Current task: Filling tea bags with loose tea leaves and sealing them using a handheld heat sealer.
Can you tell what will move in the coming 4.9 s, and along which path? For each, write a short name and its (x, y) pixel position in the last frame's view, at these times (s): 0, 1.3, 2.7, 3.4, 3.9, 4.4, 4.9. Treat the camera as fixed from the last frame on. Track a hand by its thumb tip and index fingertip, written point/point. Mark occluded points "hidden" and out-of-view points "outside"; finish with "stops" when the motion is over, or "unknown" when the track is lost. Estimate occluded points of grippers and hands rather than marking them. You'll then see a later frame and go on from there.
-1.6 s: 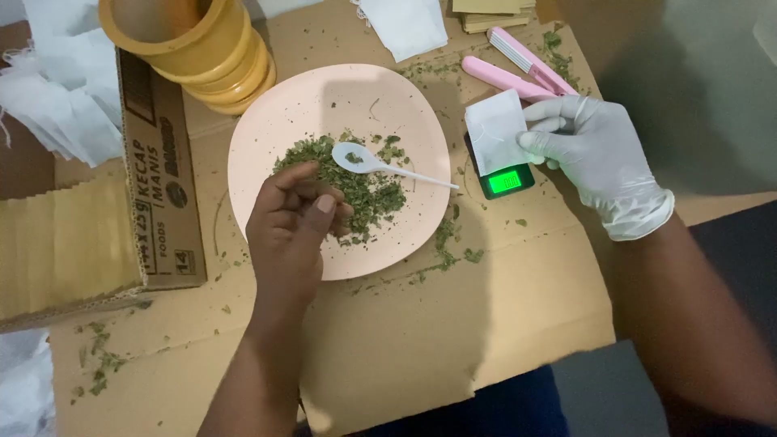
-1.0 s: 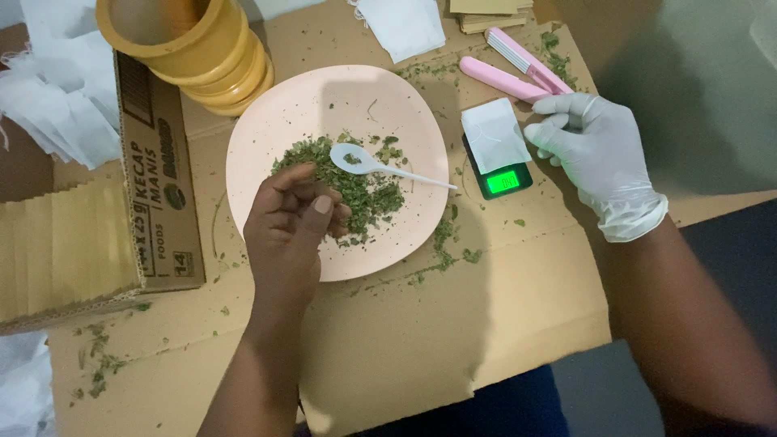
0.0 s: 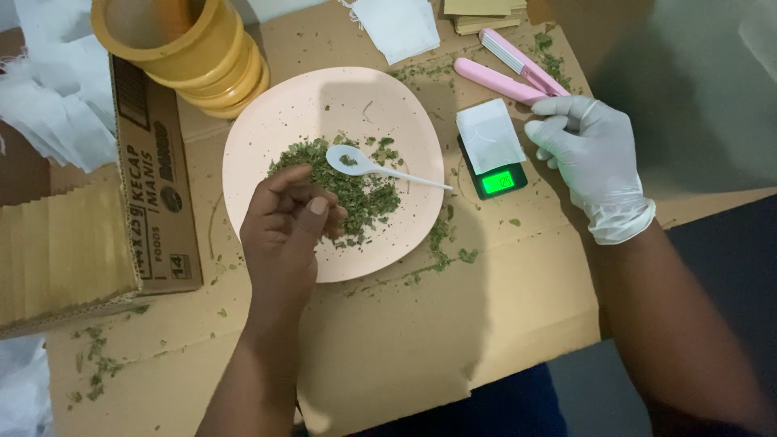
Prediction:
white filled tea bag: (490, 136) (490, 136) (490, 142) (425, 133) (265, 245) (278, 174) (253, 173)
left hand: (318, 200)/(309, 172) (319, 201)/(310, 173) (316, 200)/(307, 170) (305, 201)/(304, 173) (244, 239)/(294, 209) (255, 183)/(244, 175) (236, 183)/(236, 175)
right hand: (532, 125)/(531, 110) (533, 125)/(534, 111) (489, 106)/(467, 119) (441, 91)/(430, 108) (233, 213)/(211, 223) (445, 75)/(463, 47) (526, 109)/(535, 72)

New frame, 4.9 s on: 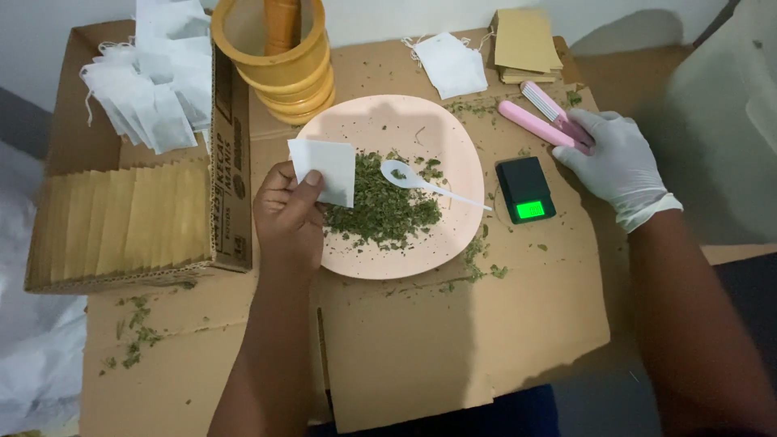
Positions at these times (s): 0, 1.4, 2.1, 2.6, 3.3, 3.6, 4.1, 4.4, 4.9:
white filled tea bag: (325, 171) (366, 200) stops
pink handheld heat sealer: (549, 124) (392, 180) stops
left hand: (313, 177)/(311, 171) (355, 191)/(351, 176) (358, 193)/(354, 184) (360, 195)/(355, 180) stops
right hand: (556, 151)/(566, 121) (410, 203)/(413, 160) (413, 200)/(415, 160) stops

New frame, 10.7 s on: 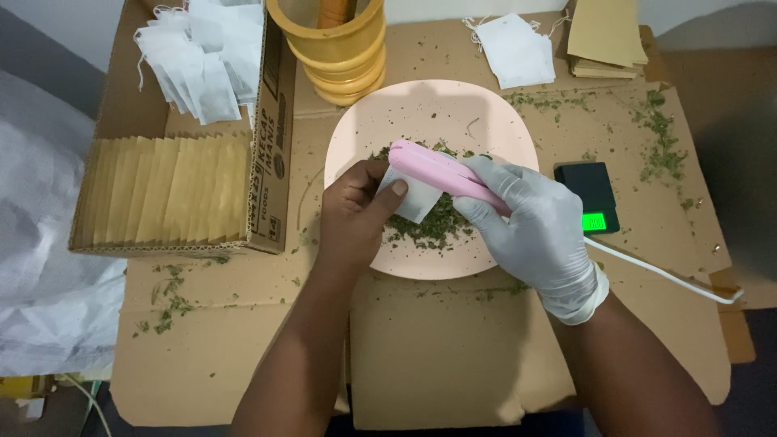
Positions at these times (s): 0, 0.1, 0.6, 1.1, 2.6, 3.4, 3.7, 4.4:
pink handheld heat sealer: (452, 177) (452, 178) (452, 179) (451, 179) (451, 180) (451, 180) (451, 180) (615, 81)
right hand: (461, 195)/(469, 157) (460, 195)/(470, 157) (461, 197)/(469, 157) (460, 196)/(470, 157) (459, 197)/(466, 158) (459, 197)/(466, 158) (458, 199)/(466, 157) (613, 108)/(628, 101)

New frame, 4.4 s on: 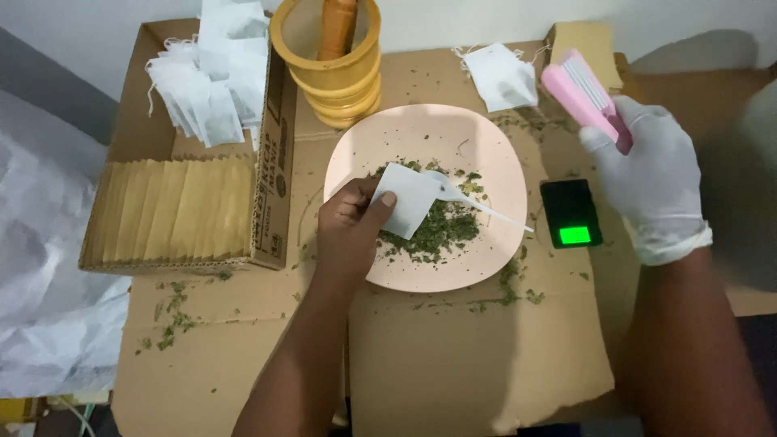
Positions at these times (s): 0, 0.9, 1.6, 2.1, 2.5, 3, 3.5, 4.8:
white filled tea bag: (406, 199) (406, 204) (360, 262) (346, 276) (379, 256) (370, 280) stops
pink handheld heat sealer: (591, 106) (598, 158) stops
brown paper pouch: (586, 46) (586, 46) (586, 46) (586, 46) (586, 46) (579, 55) (590, 45) (421, 172)
left hand: (389, 198)/(393, 188) (391, 192)/(398, 193) (362, 231)/(362, 225) (338, 253)/(336, 240) (351, 220)/(346, 210) (388, 153)/(386, 142) (373, 153)/(374, 144) (426, 181)/(402, 134)
right hand: (591, 130)/(604, 124) (445, 201)/(445, 166) (390, 230)/(377, 206) (368, 246)/(357, 222) (513, 134)/(509, 117) (576, 103)/(571, 101) (629, 53)/(623, 37) (448, 176)/(462, 163)

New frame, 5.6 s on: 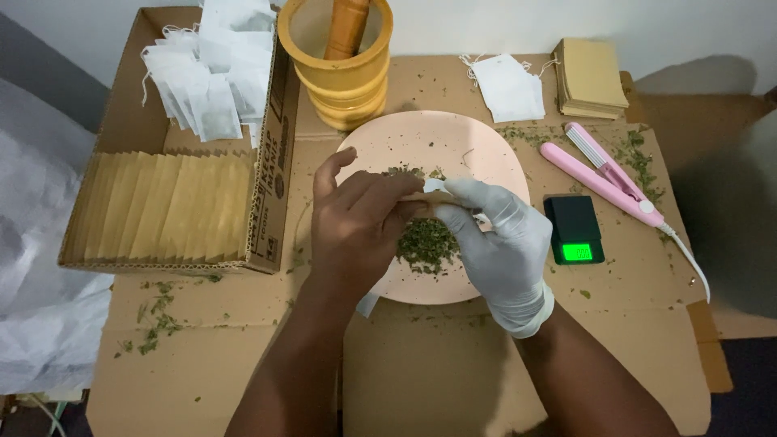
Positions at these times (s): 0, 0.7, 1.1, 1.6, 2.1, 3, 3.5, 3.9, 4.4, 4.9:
brown paper pouch: (425, 202) (418, 189) (420, 195) (414, 197) (408, 190) (431, 186) (429, 192) (431, 194) (439, 201) (437, 191)
left hand: (408, 193)/(417, 184) (429, 193)/(406, 158) (424, 200)/(418, 175) (409, 200)/(415, 184) (401, 192)/(403, 177) (396, 183)/(405, 174) (375, 182)/(391, 179) (373, 174)/(386, 177) (374, 188)/(389, 179) (389, 185)/(389, 174)
right hand: (439, 202)/(454, 181) (433, 208)/(465, 200) (441, 203)/(455, 217) (434, 201)/(432, 195) (420, 217)/(418, 203) (434, 202)/(444, 182) (436, 210)/(440, 179) (435, 210)/(441, 195) (452, 210)/(449, 160) (449, 205)/(461, 149)

